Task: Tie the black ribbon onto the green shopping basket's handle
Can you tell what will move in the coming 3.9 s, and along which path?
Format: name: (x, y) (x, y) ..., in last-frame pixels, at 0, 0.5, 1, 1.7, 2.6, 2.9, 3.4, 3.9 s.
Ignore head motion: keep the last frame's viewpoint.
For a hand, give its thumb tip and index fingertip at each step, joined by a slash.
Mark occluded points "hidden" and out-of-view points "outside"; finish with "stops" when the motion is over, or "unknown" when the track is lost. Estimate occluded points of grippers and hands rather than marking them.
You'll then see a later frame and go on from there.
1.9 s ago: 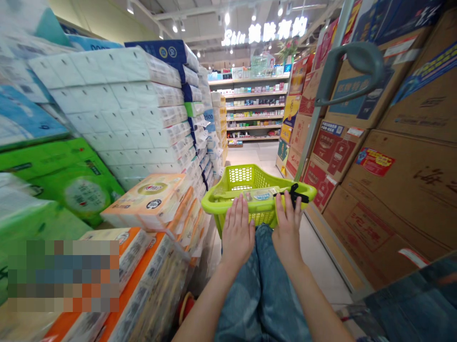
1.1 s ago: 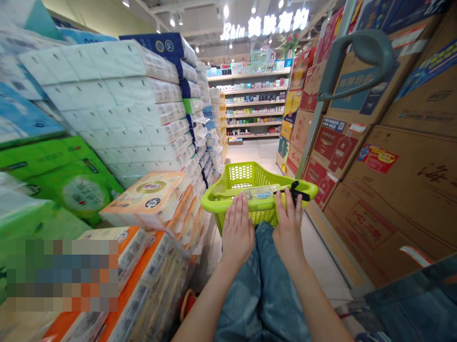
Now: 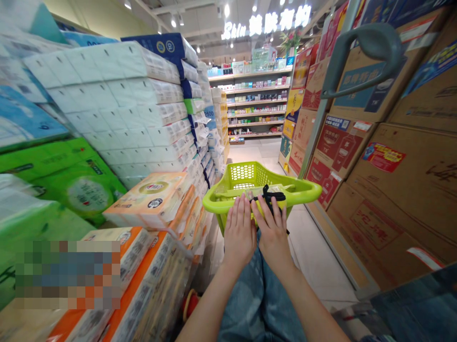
black ribbon with yellow pad: (270, 196) (299, 195) (285, 196) (275, 196) (289, 194) (301, 195) (294, 195) (269, 197)
right hand: (260, 224)/(250, 202) (285, 223)/(283, 194) (279, 224)/(268, 199) (270, 225)/(257, 201) (283, 223)/(272, 198) (287, 223)/(285, 192) (286, 223)/(276, 197) (258, 225)/(249, 201)

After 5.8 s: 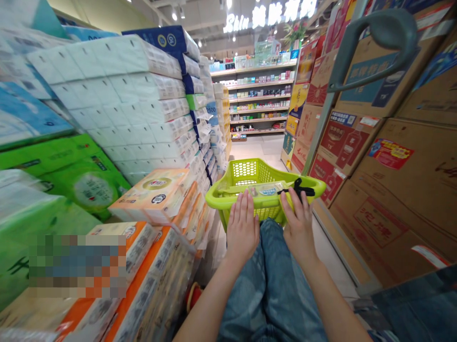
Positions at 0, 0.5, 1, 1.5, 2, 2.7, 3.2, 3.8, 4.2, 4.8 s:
black ribbon with yellow pad: (299, 190) (273, 192) (310, 189) (289, 190) (273, 192) (276, 193) (314, 191) (293, 193) (287, 194) (310, 192)
right hand: (293, 218)/(283, 192) (262, 219)/(253, 196) (297, 217)/(293, 187) (285, 219)/(272, 194) (266, 221)/(255, 196) (268, 221)/(259, 196) (302, 220)/(295, 191) (287, 222)/(275, 196) (274, 221)/(268, 194) (295, 220)/(294, 190)

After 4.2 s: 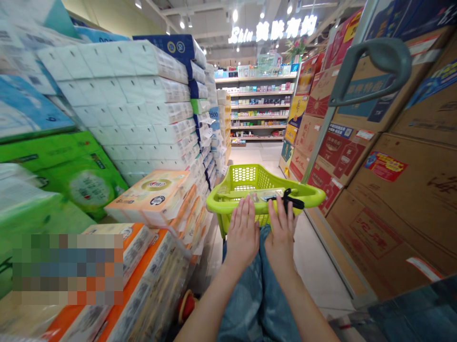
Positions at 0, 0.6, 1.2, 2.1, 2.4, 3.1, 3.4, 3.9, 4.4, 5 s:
black ribbon with yellow pad: (288, 200) (310, 199) (309, 199) (312, 198) (273, 201) (295, 199) (277, 201) (307, 198) (292, 200) (281, 199)
right hand: (274, 227)/(270, 200) (294, 227)/(295, 197) (298, 226)/(293, 200) (302, 227)/(296, 198) (263, 227)/(256, 203) (284, 229)/(278, 199) (272, 230)/(259, 206) (294, 228)/(290, 197) (288, 229)/(276, 203) (273, 229)/(261, 203)

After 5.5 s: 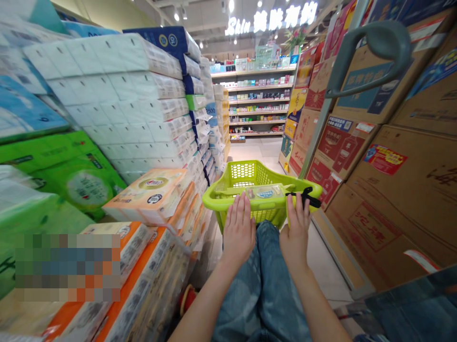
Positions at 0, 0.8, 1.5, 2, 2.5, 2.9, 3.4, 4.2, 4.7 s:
black ribbon with yellow pad: (306, 198) (307, 195) (311, 194) (276, 196) (279, 196) (286, 196) (269, 198) (288, 195) (281, 196)
right hand: (289, 224)/(289, 195) (294, 223)/(291, 193) (297, 222)/(294, 193) (270, 225)/(256, 203) (267, 223)/(259, 197) (280, 224)/(268, 200) (261, 224)/(253, 200) (275, 224)/(270, 195) (275, 224)/(262, 199)

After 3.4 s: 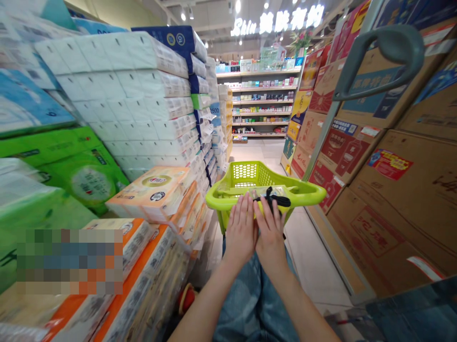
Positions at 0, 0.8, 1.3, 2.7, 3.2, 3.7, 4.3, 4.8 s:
black ribbon with yellow pad: (273, 199) (292, 197) (285, 198) (296, 196) (298, 195) (272, 197) (318, 197) (272, 199)
right hand: (264, 225)/(257, 201) (279, 226)/(274, 197) (278, 225)/(266, 200) (282, 224)/(277, 196) (291, 225)/(281, 199) (266, 226)/(256, 200) (306, 225)/(301, 195) (262, 227)/(252, 203)

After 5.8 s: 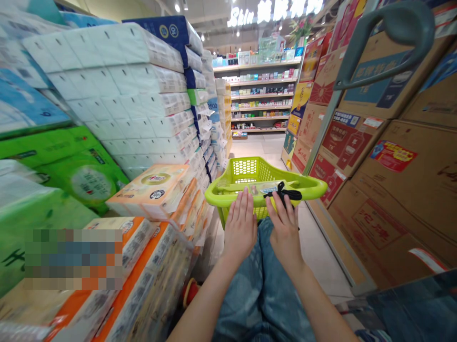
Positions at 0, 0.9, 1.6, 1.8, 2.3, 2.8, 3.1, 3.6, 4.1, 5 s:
green shopping basket: (258, 186) (259, 186) (259, 186) (259, 187) (259, 186) (260, 186) (260, 186) (262, 186) (257, 187) (245, 187)
black ribbon with yellow pad: (284, 193) (299, 191) (280, 195) (312, 192) (276, 195) (317, 193) (271, 197) (319, 183) (312, 181) (282, 193)
left hand: (253, 215)/(252, 193) (254, 215)/(252, 193) (252, 215)/(252, 193) (254, 216)/(252, 194) (252, 215)/(252, 193) (253, 215)/(252, 193) (252, 215)/(252, 194) (253, 216)/(252, 194) (245, 212)/(241, 191) (233, 210)/(227, 185)
right hand: (278, 222)/(267, 197) (290, 221)/(282, 194) (273, 222)/(262, 199) (298, 220)/(294, 192) (266, 223)/(256, 198) (298, 221)/(302, 191) (261, 226)/(252, 201) (312, 208)/(300, 184) (313, 204)/(291, 185) (276, 215)/(260, 195)

